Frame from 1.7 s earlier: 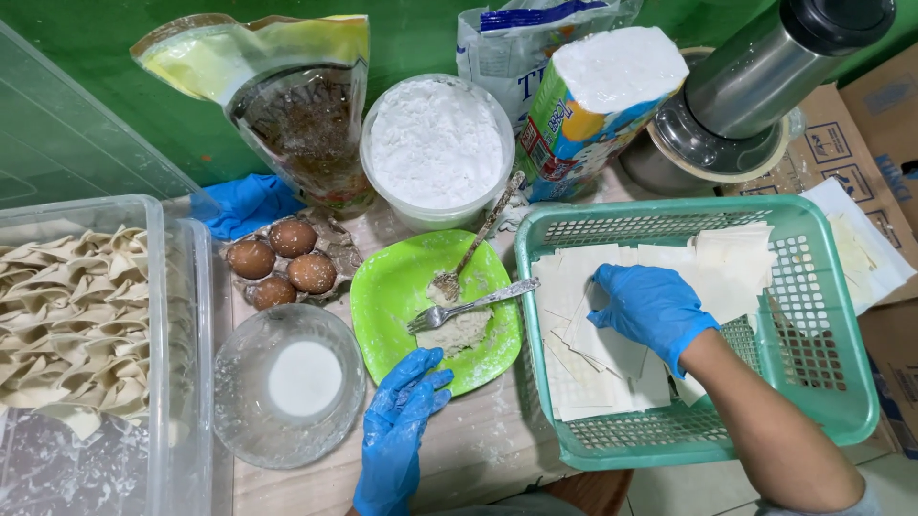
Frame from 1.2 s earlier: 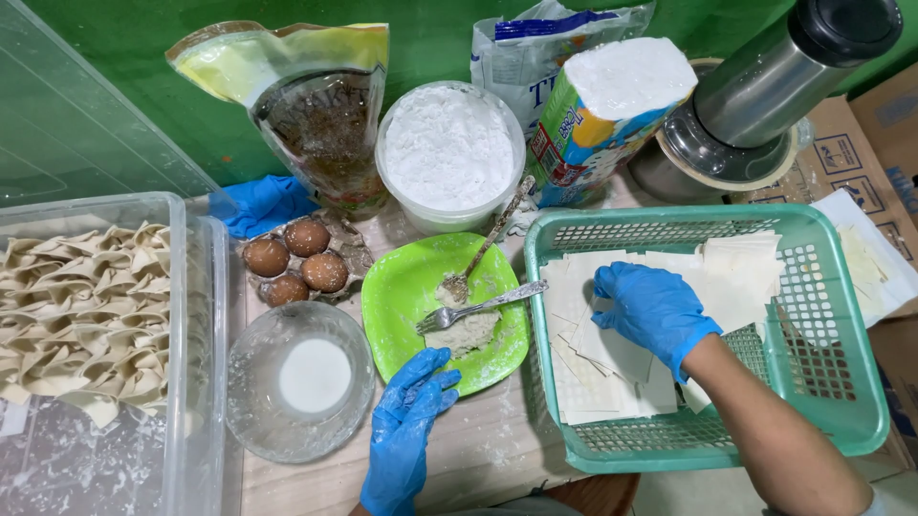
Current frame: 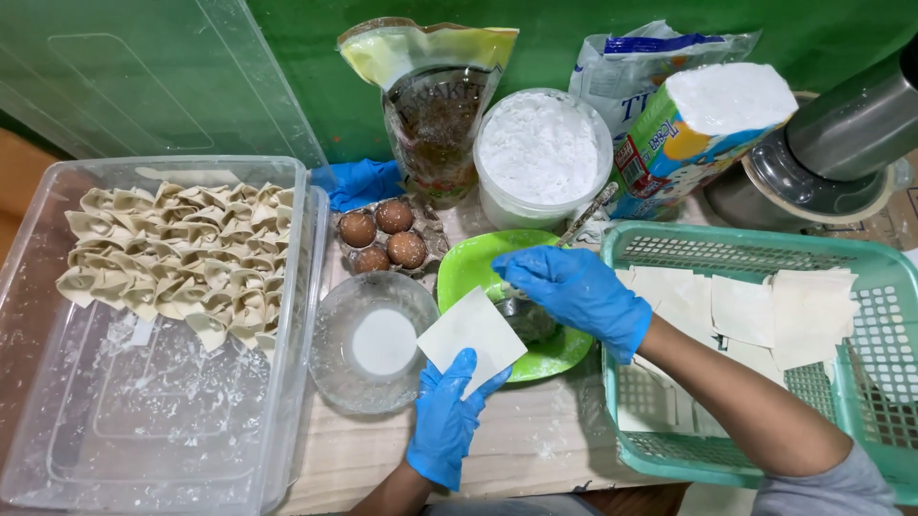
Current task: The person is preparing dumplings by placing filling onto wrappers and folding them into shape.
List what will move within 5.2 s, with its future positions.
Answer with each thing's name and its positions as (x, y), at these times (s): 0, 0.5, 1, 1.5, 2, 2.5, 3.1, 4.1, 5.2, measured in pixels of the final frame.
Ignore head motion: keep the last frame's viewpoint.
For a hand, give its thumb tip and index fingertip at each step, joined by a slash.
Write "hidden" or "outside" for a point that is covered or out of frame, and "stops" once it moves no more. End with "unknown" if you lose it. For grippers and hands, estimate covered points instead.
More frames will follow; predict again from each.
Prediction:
square dumpling wrapper: (472, 340) (439, 352) (462, 347) (457, 350) (458, 350) (458, 351) (459, 351) (341, 322) (340, 319)
metal fork: (542, 288) (537, 277) (533, 295) (531, 296) (532, 295) (533, 294) (538, 287) (562, 301) (562, 301)
left hand: (467, 356)/(460, 327) (450, 360)/(413, 328) (469, 362)/(450, 342) (468, 364)/(446, 346) (469, 363)/(444, 345) (469, 365)/(441, 344) (469, 365)/(441, 344) (324, 335)/(325, 307) (313, 338)/(334, 312)
right hand: (506, 281)/(501, 272) (560, 285)/(521, 272) (530, 307)/(505, 282) (535, 307)/(507, 284) (536, 309)/(509, 282) (535, 305)/(509, 282) (547, 304)/(523, 282) (415, 320)/(404, 310) (405, 326)/(394, 298)

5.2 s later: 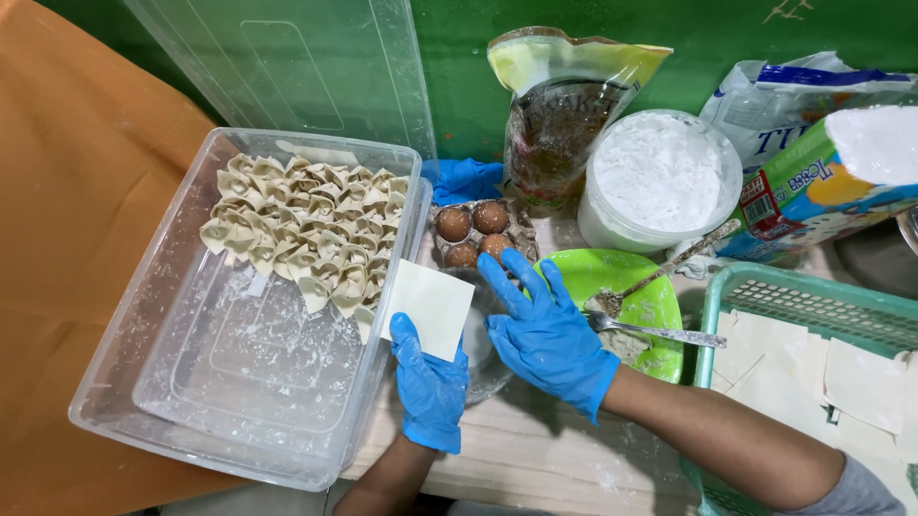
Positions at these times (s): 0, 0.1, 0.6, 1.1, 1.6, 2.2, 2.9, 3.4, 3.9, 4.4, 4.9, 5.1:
square dumpling wrapper: (427, 310) (429, 311) (438, 311) (439, 312) (436, 312) (459, 316) (437, 316) (470, 313) (469, 317) (468, 314) (443, 311) (457, 311)
left hand: (404, 323)/(421, 302) (404, 325)/(424, 301) (418, 322)/(446, 295) (415, 324)/(455, 297) (410, 326)/(441, 297) (433, 324)/(471, 298) (443, 333)/(430, 299) (490, 352)/(457, 293) (492, 361)/(475, 310) (489, 353)/(475, 312) (468, 339)/(440, 304) (484, 351)/(461, 294)
right hand: (490, 328)/(485, 299) (494, 333)/(498, 337) (481, 345)/(449, 323) (490, 334)/(475, 288) (491, 350)/(459, 322) (480, 343)/(467, 295) (491, 338)/(486, 331) (486, 334)/(471, 287) (476, 363)/(453, 312) (492, 315)/(490, 257) (508, 298)/(497, 253) (491, 366)/(443, 327)

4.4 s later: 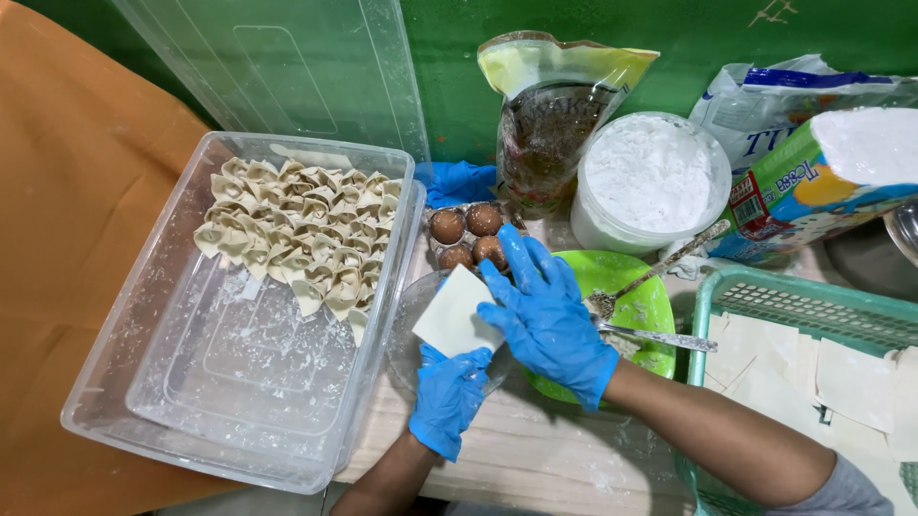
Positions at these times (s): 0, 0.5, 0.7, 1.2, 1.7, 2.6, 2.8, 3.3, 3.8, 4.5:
square dumpling wrapper: (462, 315) (437, 312) (450, 312) (474, 315) (461, 314) (445, 313) (451, 316) (461, 326) (467, 324) (452, 319)
left hand: (482, 354)/(469, 313) (461, 340)/(434, 305) (477, 352)/(455, 295) (496, 354)/(476, 304) (476, 348)/(450, 311) (468, 354)/(452, 305) (474, 356)/(459, 309) (484, 366)/(481, 373) (466, 350)/(479, 327) (477, 360)/(466, 333)
right hand: (484, 316)/(482, 258) (499, 298)/(488, 254) (482, 366)/(435, 327) (466, 348)/(447, 289) (507, 293)/(507, 243) (485, 349)/(446, 327) (472, 329)/(450, 290) (470, 382)/(437, 329) (453, 366)/(431, 310) (466, 365)/(447, 300)

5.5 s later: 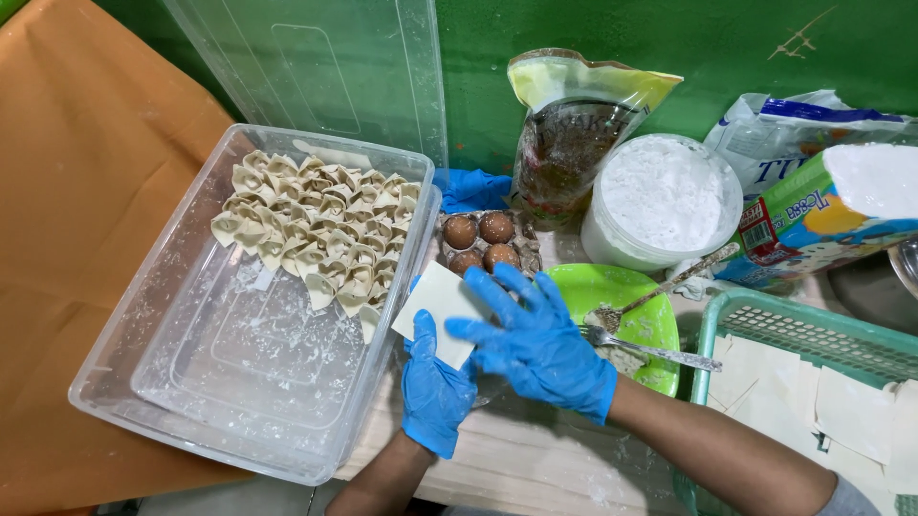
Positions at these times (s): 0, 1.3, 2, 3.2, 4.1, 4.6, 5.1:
square dumpling wrapper: (440, 314) (440, 315) (434, 315) (460, 316) (474, 329) (471, 316) (457, 317)
left hand: (420, 319)/(448, 296) (415, 324)/(452, 296) (404, 327)/(449, 303) (477, 361)/(465, 308) (488, 354)/(477, 316) (487, 355)/(465, 340) (469, 346)/(443, 305)
right hand: (490, 364)/(452, 329) (491, 344)/(467, 300) (498, 341)/(483, 320) (473, 375)/(449, 326) (478, 377)/(452, 315) (480, 362)/(457, 305) (508, 307)/(499, 261)

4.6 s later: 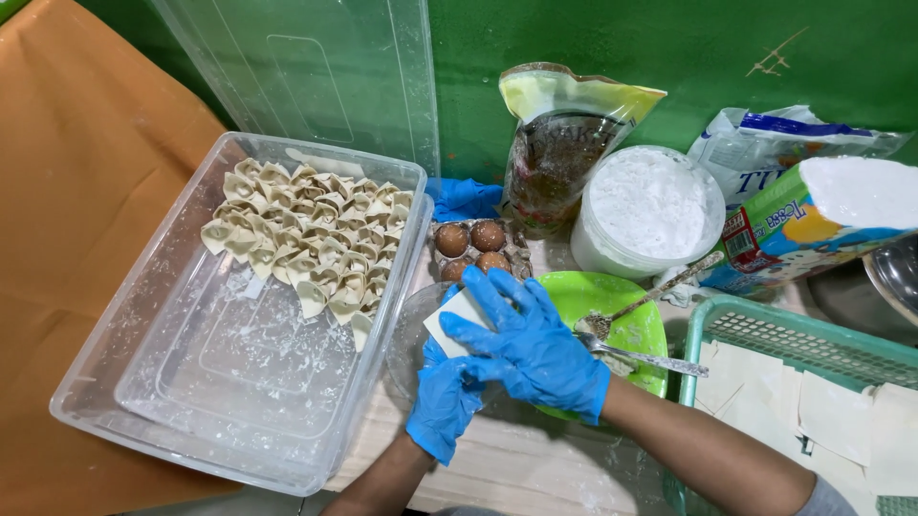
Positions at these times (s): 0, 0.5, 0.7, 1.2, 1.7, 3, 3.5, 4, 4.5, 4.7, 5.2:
square dumpling wrapper: (463, 322) (449, 323) (448, 325) (450, 326) (445, 326) (452, 327) (467, 329) (452, 323) (493, 360) (500, 378) (515, 389)
metal fork: (640, 357) (640, 357) (640, 357) (640, 357) (640, 357) (640, 357) (640, 357) (640, 357) (617, 336) (617, 340) (615, 354)
left hand: (479, 361)/(458, 346) (461, 352)/(435, 311) (460, 350)/(436, 314) (457, 349)/(442, 320) (451, 344)/(427, 306) (470, 354)/(444, 307) (479, 360)/(460, 317) (458, 337)/(442, 311) (497, 395)/(479, 351) (496, 382)/(488, 367) (510, 394)/(504, 378)
right hand: (472, 367)/(450, 311) (500, 313)/(491, 268) (516, 301)/(496, 291) (496, 320)/(467, 286) (508, 286)/(510, 246) (505, 311)/(476, 294) (505, 304)/(478, 274) (560, 338)/(537, 334) (623, 346)/(589, 321) (619, 358)/(599, 331) (603, 360)/(618, 357)

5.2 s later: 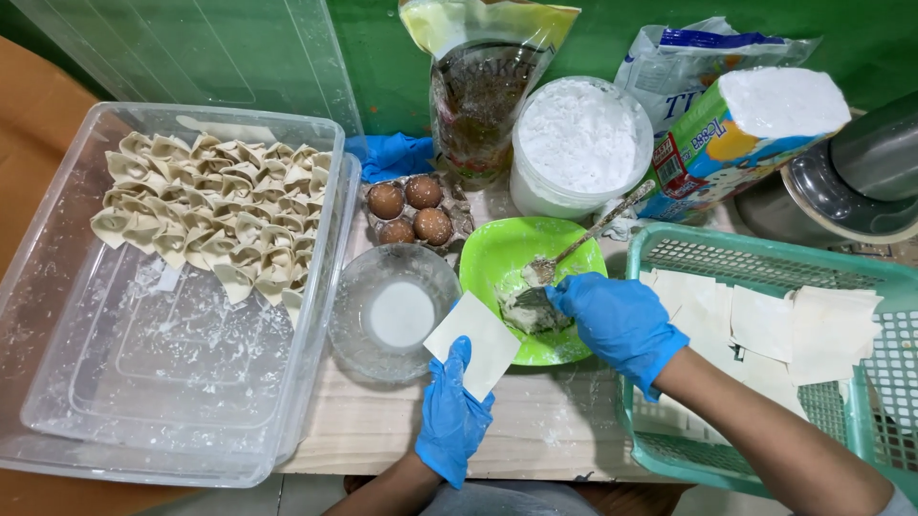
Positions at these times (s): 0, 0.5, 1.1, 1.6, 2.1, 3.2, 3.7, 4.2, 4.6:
metal fork: (567, 297) (564, 298) (555, 286) (569, 289) (576, 275) (569, 272) (566, 277) (570, 278) (550, 314)
dollop of pale filling: hidden hidden hidden hidden hidden hidden (505, 292) (520, 260) (492, 324)
left hand: (466, 351)/(461, 335) (460, 346)/(460, 330) (478, 361)/(456, 332) (453, 339)/(460, 312) (452, 346)/(459, 318) (460, 348)/(472, 325) (461, 347)/(473, 324) (462, 337)/(476, 316) (454, 328)/(477, 314)
right hand: (556, 304)/(571, 299) (554, 305)/(570, 303) (557, 300)/(541, 272) (563, 298)/(532, 277) (590, 278)/(556, 266) (532, 266)/(557, 279) (526, 271)/(544, 272) (554, 281)/(526, 254) (533, 312)/(539, 324)

